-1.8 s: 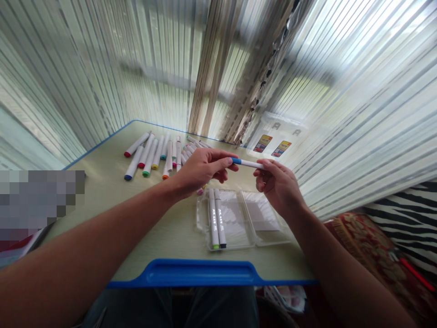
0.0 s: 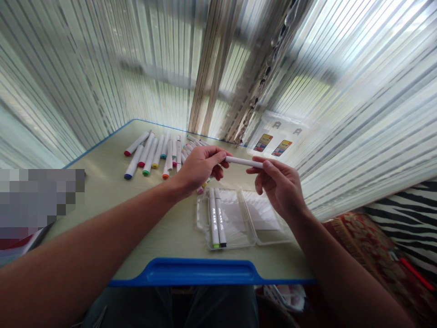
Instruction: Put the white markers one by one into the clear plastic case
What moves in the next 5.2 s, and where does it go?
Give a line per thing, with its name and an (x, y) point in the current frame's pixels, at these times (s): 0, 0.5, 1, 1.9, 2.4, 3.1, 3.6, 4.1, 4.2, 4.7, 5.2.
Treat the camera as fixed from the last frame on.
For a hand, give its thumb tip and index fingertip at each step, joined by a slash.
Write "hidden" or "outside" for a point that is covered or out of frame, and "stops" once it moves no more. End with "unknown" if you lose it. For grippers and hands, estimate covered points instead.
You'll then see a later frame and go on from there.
white marker with blue caps: (242, 162) (249, 160) (250, 163) (243, 175) (241, 166) (250, 160) (248, 163) (243, 172) (243, 174) (242, 168) (236, 165)
left hand: (227, 155)/(233, 159) (228, 153)/(239, 154) (229, 158)/(239, 159) (247, 179)/(239, 178) (238, 162)/(237, 169) (233, 157)/(241, 157) (230, 158)/(235, 160) (244, 174)/(233, 172) (248, 179)/(232, 174) (247, 167)/(233, 166) (230, 140)/(232, 150)
right hand: (263, 162)/(253, 160) (272, 155)/(260, 159) (269, 156)/(259, 162) (242, 179)/(251, 177) (260, 161)/(250, 163) (267, 157)/(262, 159) (263, 160)/(259, 163) (246, 175)/(248, 173) (243, 178)/(249, 177) (246, 174)/(246, 173) (239, 183)/(234, 174)

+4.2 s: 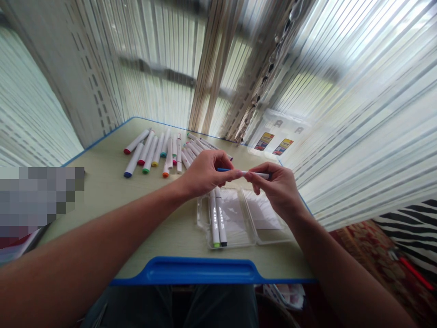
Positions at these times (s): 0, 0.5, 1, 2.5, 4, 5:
white marker with blue caps: (244, 173) (242, 167) (237, 164) (247, 169) (243, 167) (238, 172)
left hand: (248, 178)/(232, 173) (248, 166)/(234, 165) (231, 138)/(233, 148) (245, 162)/(250, 170) (225, 156)/(230, 160) (238, 179)/(240, 184)
right hand: (244, 177)/(249, 176) (247, 173)/(247, 172) (239, 182)/(235, 173) (242, 177)/(240, 169) (248, 179)/(246, 166) (249, 201)/(240, 165)

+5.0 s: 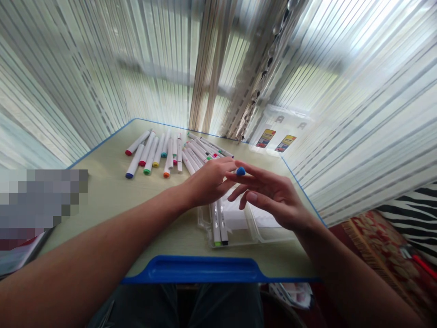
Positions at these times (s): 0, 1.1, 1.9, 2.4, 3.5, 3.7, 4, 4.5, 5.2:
white marker with blue caps: (238, 170) (243, 171) (244, 181) (244, 197) (230, 216) stops
left hand: (239, 177)/(241, 182) (225, 167)/(235, 162) (230, 154)/(232, 159) (239, 165)/(238, 166) (234, 188)/(233, 184) (231, 190)/(231, 184) (227, 189)/(227, 182) (225, 190)/(226, 188) (224, 190)/(223, 188)
right hand: (249, 199)/(239, 163) (257, 172)/(254, 178) (243, 179)/(238, 172) (239, 184)/(233, 170) (226, 208)/(225, 185) (228, 216)/(225, 185) (227, 219)/(223, 187) (227, 219)/(224, 187) (229, 228)/(223, 188)

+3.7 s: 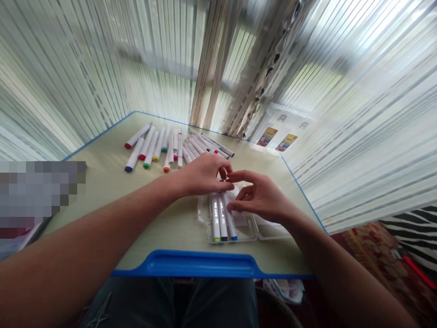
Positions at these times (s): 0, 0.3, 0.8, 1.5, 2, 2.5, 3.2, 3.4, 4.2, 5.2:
white marker with pale caps: (171, 147) (171, 147) (171, 147) (171, 147) (171, 147) (171, 147) hidden hidden (198, 128) (246, 161)
left hand: (231, 187)/(231, 181) (227, 186)/(227, 179) (225, 187)/(226, 185) (224, 186)/(223, 184) (216, 177)/(222, 180) (218, 176)/(224, 177) (208, 154)/(213, 155) (181, 143)/(181, 136) (196, 129)/(197, 128) (236, 166)/(235, 161)
right hand: (228, 212)/(226, 182) (227, 215)/(223, 184) (227, 216)/(224, 184) (228, 224)/(223, 185) (230, 225)/(222, 184) (230, 225)/(222, 185) (231, 196)/(227, 180) (233, 186)/(229, 176) (236, 177)/(234, 173) (251, 165)/(250, 164)

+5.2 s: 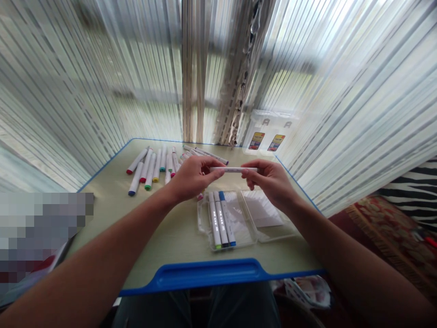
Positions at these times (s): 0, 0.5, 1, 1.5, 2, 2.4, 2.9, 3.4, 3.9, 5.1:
white marker with pale caps: (234, 169) (240, 175) (243, 175) (241, 175) (242, 174) (240, 174) (240, 176) stops
left hand: (227, 174)/(227, 170) (236, 179)/(241, 174) (235, 183)/(245, 172) (233, 170)/(241, 173) (233, 180)/(241, 170) (232, 175)/(237, 175) (235, 184)/(234, 180) stops
right hand: (240, 172)/(241, 170) (236, 177)/(243, 179) (243, 175)/(250, 184) (241, 175)/(249, 182) (241, 173)/(248, 182) (238, 177)/(247, 181) (236, 179)/(241, 181) (232, 185)/(237, 184) (233, 184)/(237, 183) (236, 181)/(238, 180)

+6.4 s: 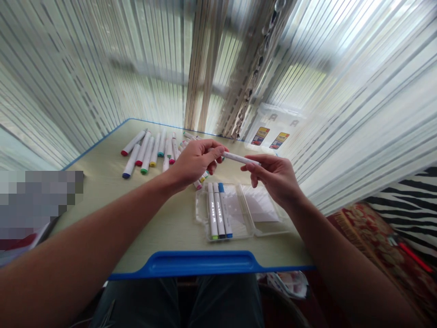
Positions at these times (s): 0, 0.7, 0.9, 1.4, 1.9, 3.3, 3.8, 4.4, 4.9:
white marker with pale caps: (238, 159) (244, 158) (245, 159) (246, 166) (242, 173) (245, 149) (243, 155) (238, 167) (238, 169)
left hand: (226, 152)/(228, 155) (234, 161)/(245, 155) (237, 166)/(247, 155) (236, 164)/(242, 166) (240, 178)/(237, 176) (226, 145)/(234, 143) (225, 150)/(228, 153) (239, 173)/(234, 172) (239, 173)/(237, 173)
right hand: (246, 166)/(243, 159) (253, 158)/(255, 162) (253, 157)/(255, 162) (246, 168)/(252, 168) (235, 177)/(244, 177) (267, 145)/(257, 154) (260, 149)/(253, 159) (241, 172)/(241, 170) (239, 173)/(240, 170)

